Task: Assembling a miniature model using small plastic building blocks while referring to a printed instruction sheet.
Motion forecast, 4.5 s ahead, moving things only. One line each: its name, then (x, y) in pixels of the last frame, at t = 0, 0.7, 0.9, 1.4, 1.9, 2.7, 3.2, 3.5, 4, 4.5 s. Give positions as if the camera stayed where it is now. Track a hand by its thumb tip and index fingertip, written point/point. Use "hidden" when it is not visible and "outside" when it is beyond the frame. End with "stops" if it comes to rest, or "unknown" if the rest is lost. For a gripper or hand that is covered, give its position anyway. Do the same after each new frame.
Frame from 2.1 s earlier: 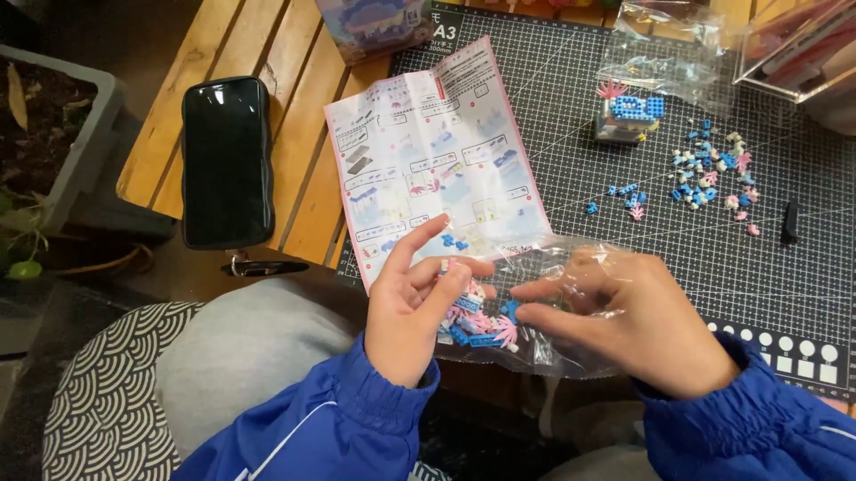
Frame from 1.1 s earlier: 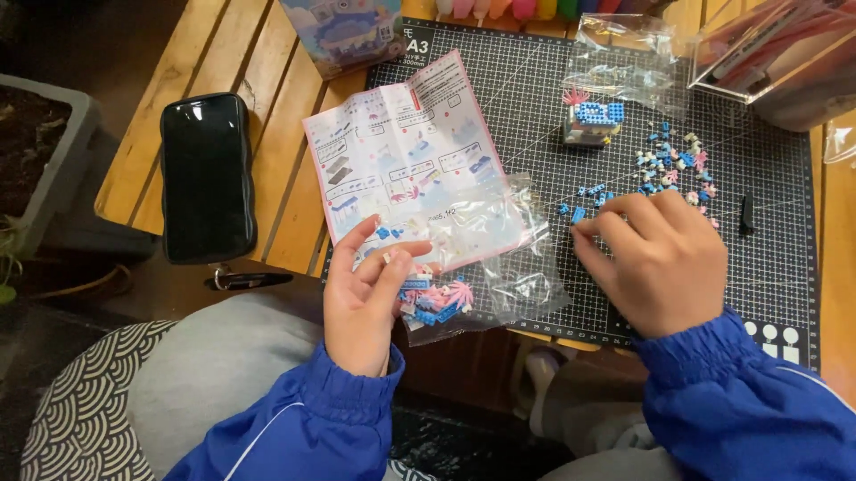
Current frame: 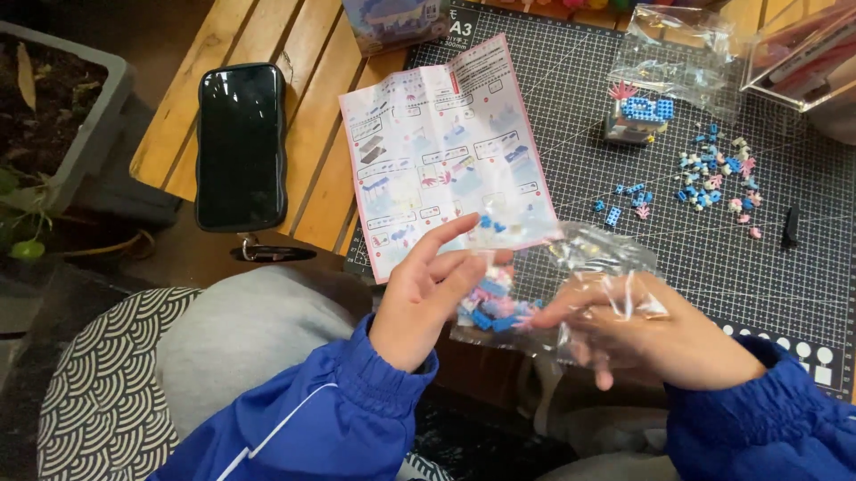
clear plastic bag of blue and pink blocks: (542, 287) (566, 267) (573, 270) (574, 266) (569, 263) (572, 249) (516, 192) (520, 188) (611, 202) outside
narrow blue brick: hidden hidden hidden hidden hidden (545, 277) (661, 224) (610, 236) (614, 236) (618, 235)
left hand: (480, 261)/(481, 218) (497, 294)/(499, 249) (507, 301)/(501, 264) (511, 306)/(498, 279) (510, 303)/(500, 276) (493, 279)/(490, 257) (457, 256)/(443, 223) (456, 253)/(440, 221) (549, 291)/(524, 256) (585, 323)/(581, 283)
right hand: (572, 309)/(529, 328) (579, 282)/(537, 287) (543, 308)/(533, 300) (538, 293)/(540, 293) (537, 284)/(530, 281) (553, 280)/(547, 286) (667, 233)/(662, 235) (623, 239)/(618, 234) (600, 267)/(592, 248) outside

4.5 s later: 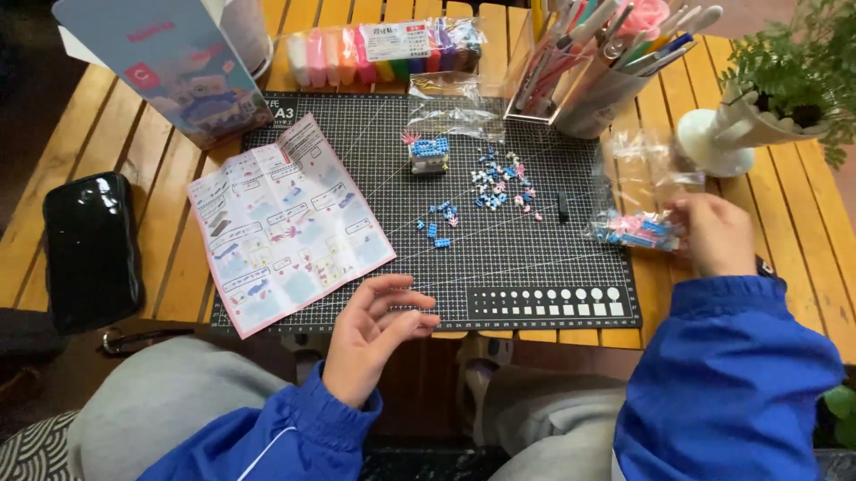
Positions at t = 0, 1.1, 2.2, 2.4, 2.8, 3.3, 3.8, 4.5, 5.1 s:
pink-bordered instruction sheet: (288, 224) (294, 222) (316, 227) (321, 226) (312, 215) (404, 139) (398, 152) stops
left hand: (416, 315)/(412, 285) (426, 355)/(384, 272) (424, 379)/(394, 290) (424, 378)/(395, 291) (413, 368)/(384, 278) (258, 237)/(243, 196) (266, 234)/(292, 210) (256, 232)/(289, 209) (252, 231)/(286, 209)
right hand: (685, 202)/(668, 202) (449, 264)/(443, 233) (388, 255)/(400, 225) (388, 256)/(394, 231) (394, 245)/(399, 236) (471, 213)/(476, 208) (484, 216)/(486, 213) (485, 221)/(489, 220) (489, 224)/(490, 224)

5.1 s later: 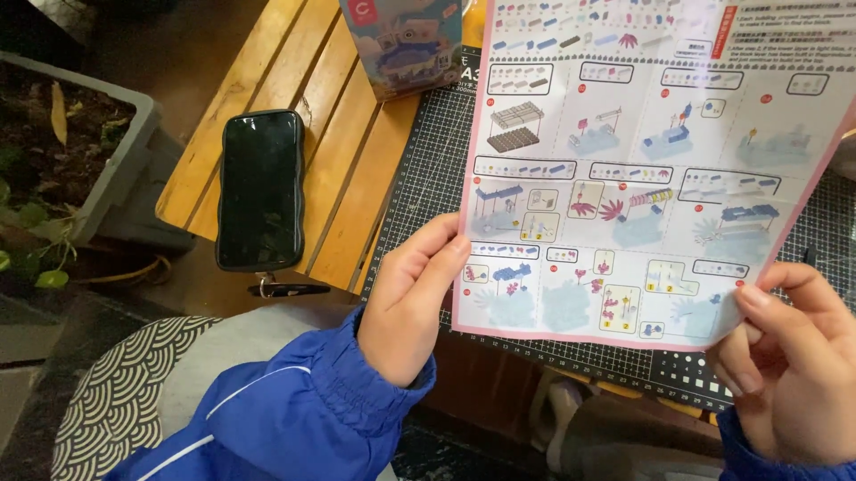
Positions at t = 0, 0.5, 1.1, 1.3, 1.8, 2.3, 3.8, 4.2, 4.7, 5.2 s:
pink-bordered instruction sheet: (639, 158) (639, 159) (639, 158) (639, 159) (635, 159) (603, 159) (490, 187) stops
partly built blue and white block model: hidden hidden hidden hidden hidden hidden (629, 261) (629, 291) stops
left hand: (466, 239)/(497, 215) (467, 237)/(500, 218) (466, 240)/(500, 215) (467, 238)/(498, 213) (467, 237)/(501, 214) (447, 223)/(472, 202) (436, 237)/(414, 184) (561, 355)/(534, 276) (570, 375)/(533, 276) (569, 373)/(534, 274)
right hand: (749, 292)/(749, 293) (749, 292)/(751, 292) (746, 292)/(748, 289) (748, 295)/(753, 292) (746, 295)/(750, 289) (769, 279)/(764, 275) (624, 295)/(641, 255) (630, 328)/(646, 281) (631, 322)/(644, 274) (633, 317)/(645, 274)

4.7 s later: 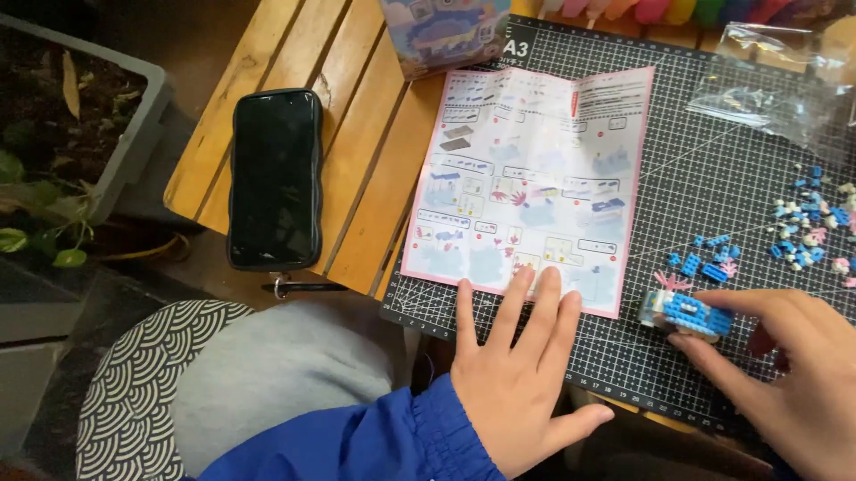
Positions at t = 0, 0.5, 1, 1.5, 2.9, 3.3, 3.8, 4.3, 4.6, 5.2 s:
left hand: (613, 413)/(574, 296) (611, 411)/(575, 294) (610, 411)/(574, 297) (602, 395)/(571, 297) (598, 402)/(569, 309) (594, 400)/(566, 307) (592, 400)/(566, 309) (589, 395)/(568, 304) (582, 398)/(564, 305) (592, 401)/(571, 301)
right hand: (682, 346)/(702, 293) (685, 341)/(703, 293) (685, 348)/(702, 289) (829, 277)/(830, 259) (716, 263)/(724, 244) (721, 266)/(728, 244) (722, 267)/(727, 243) (791, 276)/(801, 257) (717, 342)/(718, 292) (734, 322)/(733, 296)

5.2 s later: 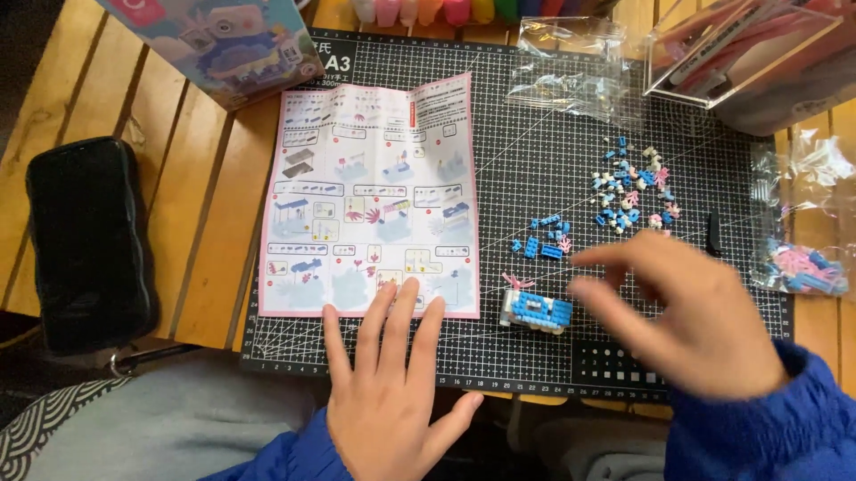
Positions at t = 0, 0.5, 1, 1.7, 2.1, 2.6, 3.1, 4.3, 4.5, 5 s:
left hand: (483, 392)/(441, 302) (479, 396)/(440, 307) (482, 400)/(442, 306) (476, 402)/(440, 306) (474, 403)/(440, 306) (477, 404)/(440, 304) (476, 399)/(439, 308) (523, 376)/(537, 358) (533, 376)/(545, 364) (547, 388)/(560, 370)
right hand: (579, 290)/(578, 265) (578, 227)/(580, 219) (572, 225)/(579, 215) (572, 222)/(583, 214) (575, 220)/(586, 215) (594, 203)/(604, 201) (594, 204)/(603, 201) (563, 363)/(566, 333) (567, 368)/(568, 337) (565, 379)/(565, 350)

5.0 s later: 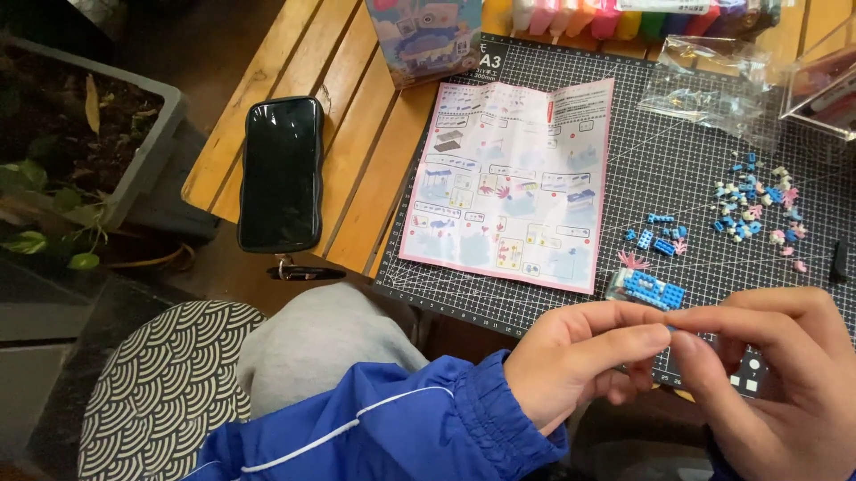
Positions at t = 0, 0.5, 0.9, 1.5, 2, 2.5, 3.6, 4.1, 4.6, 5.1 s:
tiny light blue block: (670, 329) (646, 319) (618, 313) (588, 306) (603, 313) (606, 313) (586, 310) (593, 313) (606, 317) (608, 321)
left hand: (661, 335)/(671, 330) (638, 327)/(643, 325) (614, 317)/(619, 319) (588, 309)/(593, 313) (600, 315)/(608, 319) (603, 315)/(607, 321) (585, 314)/(591, 320) (588, 315)/(596, 319) (600, 320)/(610, 327) (600, 322)/(610, 327)
right hand: (676, 336)/(681, 310) (703, 316)/(687, 285) (736, 221)/(732, 210) (725, 247)/(729, 235) (688, 260)/(705, 241) (688, 258)/(697, 244) (687, 293)/(690, 288) (676, 266)/(681, 265) (689, 276)/(699, 278) (738, 274)/(732, 252)

